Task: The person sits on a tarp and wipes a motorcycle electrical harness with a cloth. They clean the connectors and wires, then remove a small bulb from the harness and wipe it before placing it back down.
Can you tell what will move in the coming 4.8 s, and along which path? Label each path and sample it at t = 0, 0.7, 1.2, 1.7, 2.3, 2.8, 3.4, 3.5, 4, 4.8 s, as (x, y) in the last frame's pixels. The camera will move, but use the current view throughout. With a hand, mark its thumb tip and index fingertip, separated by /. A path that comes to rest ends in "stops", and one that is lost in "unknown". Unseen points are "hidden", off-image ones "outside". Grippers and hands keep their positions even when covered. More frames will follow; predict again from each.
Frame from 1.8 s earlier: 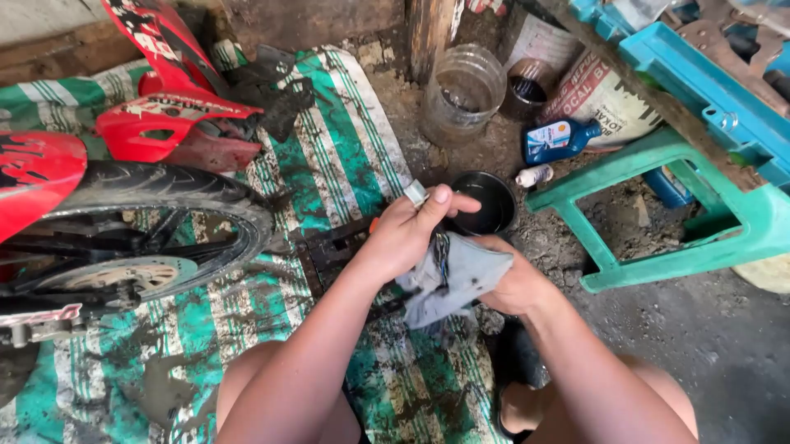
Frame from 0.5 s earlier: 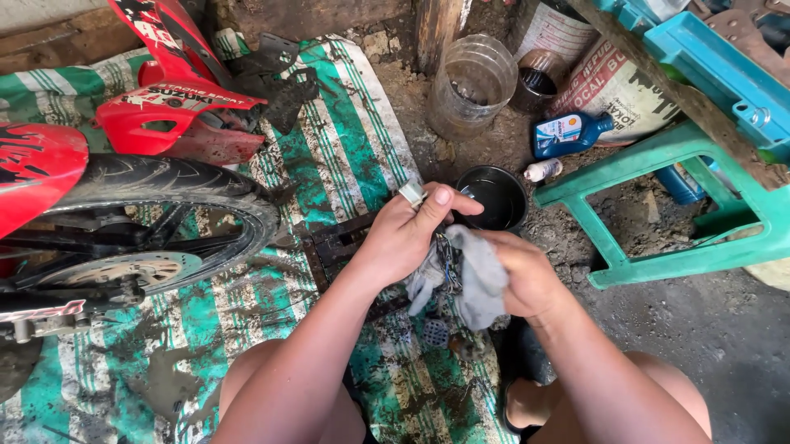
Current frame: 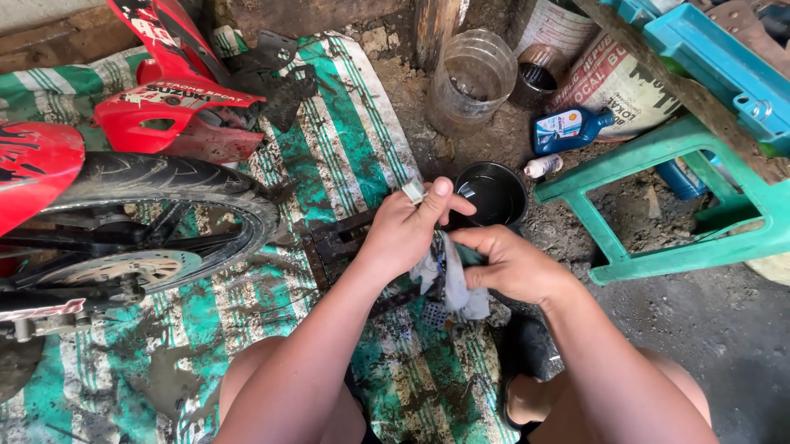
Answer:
grey and green cloth: (457, 282) (476, 242) (493, 220) (467, 214) (467, 206) (480, 210) (483, 245) (484, 246) (495, 236) (465, 244)
wiring harness with white connector and bulbs: (438, 255) (481, 215) (488, 227) (473, 204) (471, 234) (472, 241) (468, 215) stops
left hand: (442, 181)/(469, 209) (442, 248)/(466, 196) (461, 269)/(463, 217) (461, 259)/(453, 162) (452, 215)/(436, 157) (445, 223)/(448, 152) (469, 253)/(460, 185) (463, 244)/(465, 179) (456, 225)/(455, 174) (461, 220)/(446, 178)
right hand: (457, 289)/(440, 261) (484, 227)/(468, 203) (536, 187)/(516, 189) (460, 252)/(467, 213) (481, 216)/(477, 213) (484, 227)/(487, 213) (515, 243)/(490, 233) (507, 254)/(489, 226) (554, 208)/(508, 192) (455, 241)/(474, 214)

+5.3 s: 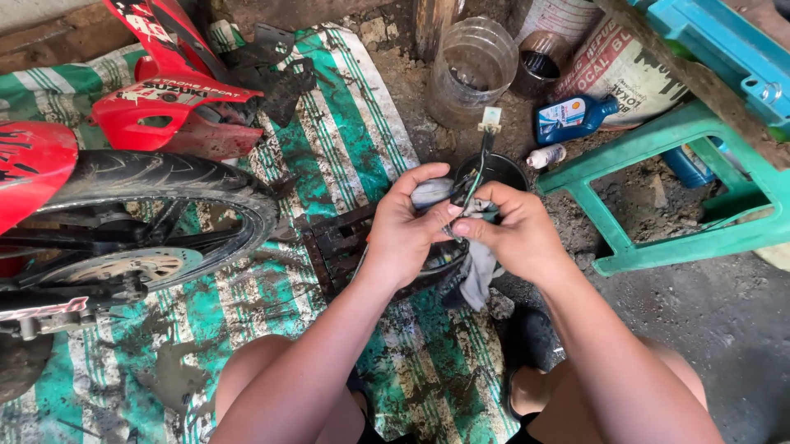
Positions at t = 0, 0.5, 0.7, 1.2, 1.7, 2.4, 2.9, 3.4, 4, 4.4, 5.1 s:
grey and green cloth: (475, 247) (470, 220) (459, 233) (468, 244) (472, 245) (474, 233) (486, 220) (490, 220) (487, 225) (477, 229) (479, 218)
wiring harness with white connector and bulbs: (459, 210) (440, 196) (464, 198) (466, 201) (468, 206) (479, 201) (481, 201) (478, 205) (479, 211) (477, 209) (472, 203)
left hand: (453, 204)/(442, 171) (443, 192)/(427, 161) (469, 209)/(452, 177) (456, 199)/(449, 176) (460, 206)/(454, 176) (464, 215)/(455, 177) (472, 218)/(452, 174) (472, 225)/(454, 176) (466, 219)/(443, 169) (461, 215)/(439, 172) (469, 228)/(457, 166)
right hand: (453, 230)/(464, 214) (499, 227)/(487, 176) (448, 226)/(460, 212) (458, 223)/(474, 217) (479, 235)/(477, 217) (482, 218)/(484, 212) (508, 189)/(494, 207) (504, 196)/(500, 206) (499, 209)/(490, 196) (464, 237)/(473, 212) (475, 213)/(484, 187)

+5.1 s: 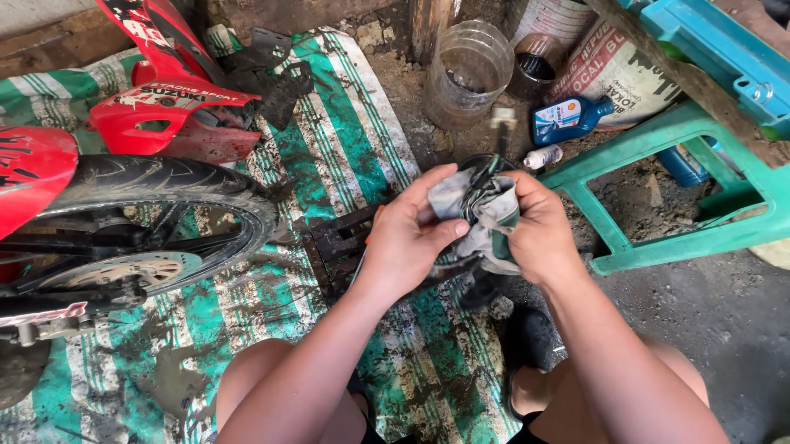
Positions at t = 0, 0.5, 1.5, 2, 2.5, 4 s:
grey and green cloth: (480, 220) (481, 221) (486, 237) (490, 236) (488, 232) (473, 244)
wiring harness with white connector and bulbs: (473, 205) (482, 213) (479, 225) (479, 229) (481, 230) (468, 228)
left hand: (470, 229)/(458, 167) (449, 205)/(450, 168) (464, 229)/(472, 201) (459, 232)/(464, 214) (467, 240)/(472, 229) (459, 210)/(462, 172)
right hand: (476, 215)/(484, 189) (490, 230)/(493, 192) (488, 247)/(483, 210) (491, 244)/(488, 206) (496, 238)/(497, 202) (463, 239)/(463, 230)

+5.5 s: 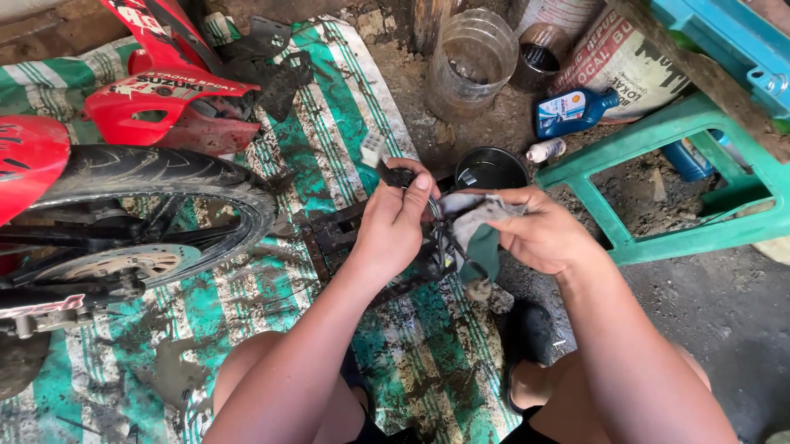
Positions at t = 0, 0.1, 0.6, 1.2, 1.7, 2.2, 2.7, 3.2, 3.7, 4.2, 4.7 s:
grey and green cloth: (478, 231) (476, 226) (463, 217) (532, 193) (496, 219) (485, 245) (465, 280) (488, 278) (492, 266) (499, 244) (500, 218)
wiring harness with white connector and bulbs: (438, 226) (431, 221) (425, 217) (407, 200) (418, 224) (439, 236) (449, 240) (444, 252) (444, 242) (434, 227) (432, 244)
left hand: (416, 175)/(429, 182) (406, 172)/(417, 180) (412, 192)/(404, 184) (392, 182)/(380, 175) (422, 219)/(416, 214) (440, 238)/(445, 232) (437, 225)/(446, 218) (437, 227)/(447, 227) (432, 243)/(436, 225) (452, 232)/(459, 216) (450, 227)/(457, 218)
right hand: (487, 216)/(467, 193) (482, 225)/(469, 188) (469, 237)/(468, 213) (605, 160)/(537, 153) (503, 259)/(477, 183) (473, 246)/(466, 204) (455, 273)/(454, 265) (490, 273)/(470, 267) (487, 264)/(478, 266) (547, 250)/(491, 212) (530, 176)/(517, 181)

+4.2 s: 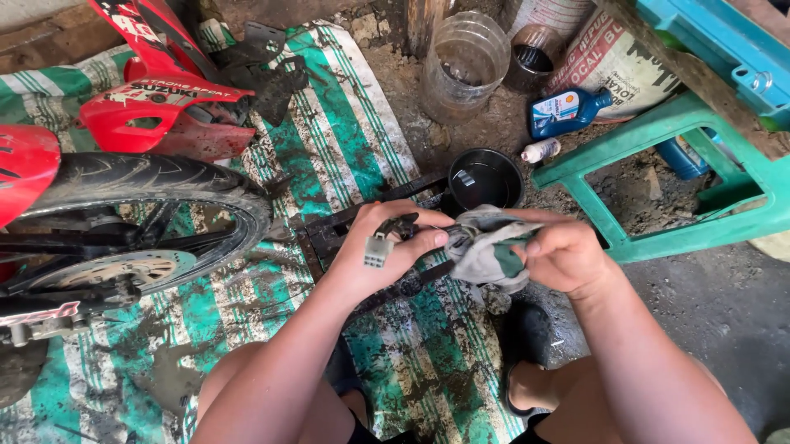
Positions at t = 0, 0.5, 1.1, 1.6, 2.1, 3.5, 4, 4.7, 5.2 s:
grey and green cloth: (491, 247) (492, 221) (472, 250) (475, 253) (479, 240) (492, 226) (487, 224) (484, 226) (482, 242)
wiring harness with white connector and bulbs: (426, 231) (423, 248) (423, 256) (429, 263) (423, 247) (456, 274) (452, 260) (459, 293) (454, 286)
left hand: (443, 236)/(450, 220) (441, 231)/(448, 222) (440, 235)/(449, 229) (440, 226)/(461, 207) (455, 226)/(456, 214) (465, 237)/(480, 233) (459, 233)/(471, 229) (479, 255)/(478, 257) (465, 243)/(468, 250)
right hand: (539, 252)/(483, 214) (520, 179)/(508, 183) (469, 231)/(464, 242) (466, 262)/(456, 239) (468, 246)/(464, 224) (492, 215)/(483, 239) (492, 217)/(478, 227) (479, 223)/(474, 243) (480, 232)/(469, 247)

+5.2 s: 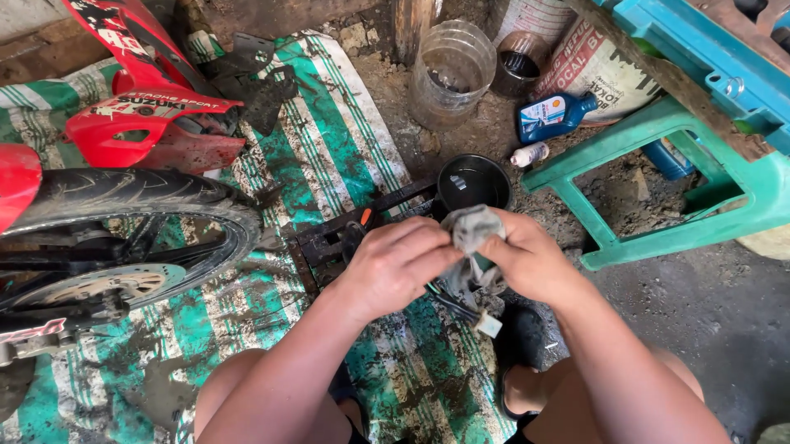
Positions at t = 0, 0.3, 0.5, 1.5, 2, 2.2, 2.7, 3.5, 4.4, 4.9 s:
grey and green cloth: (472, 244) (488, 217) (484, 216) (474, 249) (435, 256) (425, 261) (428, 279) (488, 275) (447, 280) (456, 302)
wiring harness with white connector and bulbs: (444, 289) (420, 247) (409, 258) (366, 223) (407, 210) (406, 215) (415, 217) (450, 261) (422, 283) (425, 285)
left hand: (454, 246)/(457, 253) (430, 230)/(433, 210) (428, 218)/(429, 205) (330, 158)/(327, 145) (407, 163)/(406, 147) (398, 174)/(401, 152) (406, 180)/(409, 162) (454, 253)/(469, 192) (427, 271)/(427, 256) (426, 272)/(426, 268)
right hand: (468, 234)/(459, 250) (500, 181)/(485, 203) (497, 198)/(476, 223) (495, 224)/(472, 229) (430, 267)/(440, 246) (422, 266)/(426, 259) (433, 264)/(422, 272) (502, 275)/(482, 277) (448, 270)/(452, 281) (463, 307)/(465, 308)

